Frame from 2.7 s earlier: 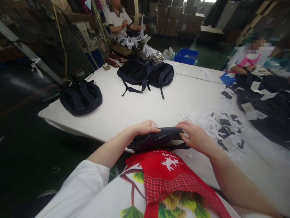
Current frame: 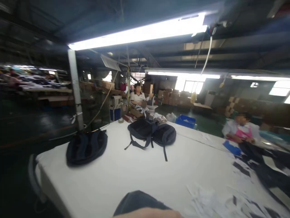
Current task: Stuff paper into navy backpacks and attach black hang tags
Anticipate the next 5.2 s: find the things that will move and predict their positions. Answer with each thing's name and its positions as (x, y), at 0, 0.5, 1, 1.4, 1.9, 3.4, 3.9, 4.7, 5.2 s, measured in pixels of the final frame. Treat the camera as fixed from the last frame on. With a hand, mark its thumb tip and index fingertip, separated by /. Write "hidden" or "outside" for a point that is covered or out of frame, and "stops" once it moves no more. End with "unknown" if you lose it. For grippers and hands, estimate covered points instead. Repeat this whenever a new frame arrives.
navy backpack: hidden hidden outside outside (168, 204) (153, 207) (155, 215) (164, 197) (166, 193)
crumpled white paper: hidden hidden hidden (140, 208) (119, 185) (155, 179) (136, 183) (123, 212) (139, 194)

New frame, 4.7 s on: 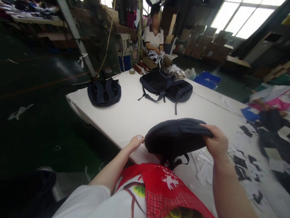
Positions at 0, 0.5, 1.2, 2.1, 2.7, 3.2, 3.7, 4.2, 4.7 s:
navy backpack: (174, 138) (182, 137) (186, 133) (199, 151) (203, 148) (199, 148) (202, 150) (219, 176) (219, 176)
bunch of black and white hang tags: hidden hidden hidden hidden hidden hidden (243, 188) (268, 191) (217, 175)
crumpled white paper: (140, 138) (154, 133) (187, 137) (207, 163) (207, 158) (204, 170) (203, 164) (216, 167) hidden
left hand: (145, 138)/(144, 139) (159, 132)/(157, 123) (194, 139)/(196, 127) (208, 166)/(203, 163) (210, 161)/(208, 160) (211, 178)/(205, 173) (215, 172)/(204, 161) (233, 180)/(224, 176) (223, 171)/(217, 183)
right hand: (203, 132)/(201, 126) (203, 134)/(203, 128) (199, 143)/(196, 141) (193, 175)/(191, 171) (203, 173)/(204, 163) (240, 179)/(239, 177) (251, 190)/(248, 188) outside/(281, 196) (249, 195)/(237, 188)

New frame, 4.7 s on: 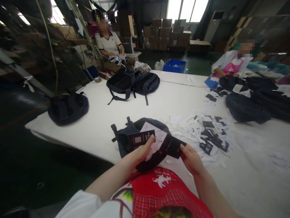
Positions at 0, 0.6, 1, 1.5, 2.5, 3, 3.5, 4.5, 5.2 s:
bunch of black and white hang tags: (156, 141) (157, 140) (160, 145) (165, 147) (167, 142) (174, 145) (173, 142) (175, 144) (174, 144)
left hand: (156, 136)/(160, 148) (161, 140)/(158, 150) (164, 144)/(151, 155) (166, 146)/(167, 146) (170, 160)/(170, 148) (173, 155)/(173, 140) (175, 151)/(172, 141) (174, 151)/(174, 145) (172, 150)/(172, 142)
right hand: (181, 145)/(175, 145) (171, 155)/(170, 154) (175, 145)/(173, 141) (183, 137)/(181, 143) (171, 135)/(174, 140) (177, 140)/(180, 144) (181, 149)/(180, 144) (193, 154)/(193, 151) (189, 154)/(185, 153)

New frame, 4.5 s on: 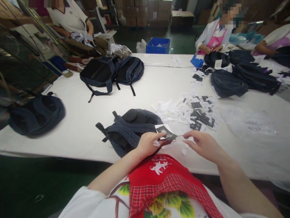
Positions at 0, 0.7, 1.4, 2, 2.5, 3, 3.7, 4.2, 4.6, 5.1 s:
navy backpack: (131, 131) (131, 131) (131, 131) (131, 131) (131, 131) (131, 131) (127, 138) (138, 120) (120, 118) (99, 126)
bunch of black and white hang tags: (166, 134) (165, 134) (165, 135) (163, 136) (163, 134) (157, 136) (167, 130) (173, 139) (144, 137) (133, 139)
crumpled white paper: (156, 144) (156, 142) (156, 143) (155, 145) (154, 141) (148, 137) (135, 138) (128, 136) (122, 135) (114, 133)
left hand: (166, 141)/(165, 134) (164, 140)/(163, 132) (163, 141)/(163, 133) (160, 142)/(165, 134) (156, 139)/(164, 132) (155, 134)/(155, 127) (146, 146)/(149, 145) unknown
right hand: (184, 141)/(184, 138) (180, 142)/(177, 141) (179, 144)/(177, 147) (176, 152)/(170, 153) (177, 149)/(172, 146) (165, 150)/(164, 126) (146, 145)/(152, 125) (145, 147)/(149, 137) (135, 152)/(141, 148) (139, 140)/(134, 119)

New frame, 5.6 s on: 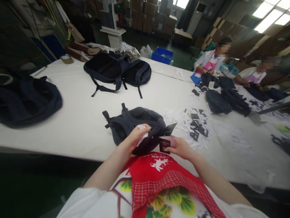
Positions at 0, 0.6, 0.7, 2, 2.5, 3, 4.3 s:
navy backpack: (135, 128) (138, 129) (139, 130) (152, 127) stops
bunch of black and white hang tags: (167, 139) (170, 135) (170, 135) hidden hidden (164, 133) (180, 144)
crumpled white paper: (143, 134) (147, 136) (147, 137) hidden hidden hidden (125, 138)
left hand: (153, 128)/(149, 130) (157, 131)/(152, 132) (157, 131)/(152, 132) (163, 143)/(170, 127) unknown
right hand: (166, 147)/(168, 142) (171, 139)/(170, 135) (171, 138)/(171, 137) unknown

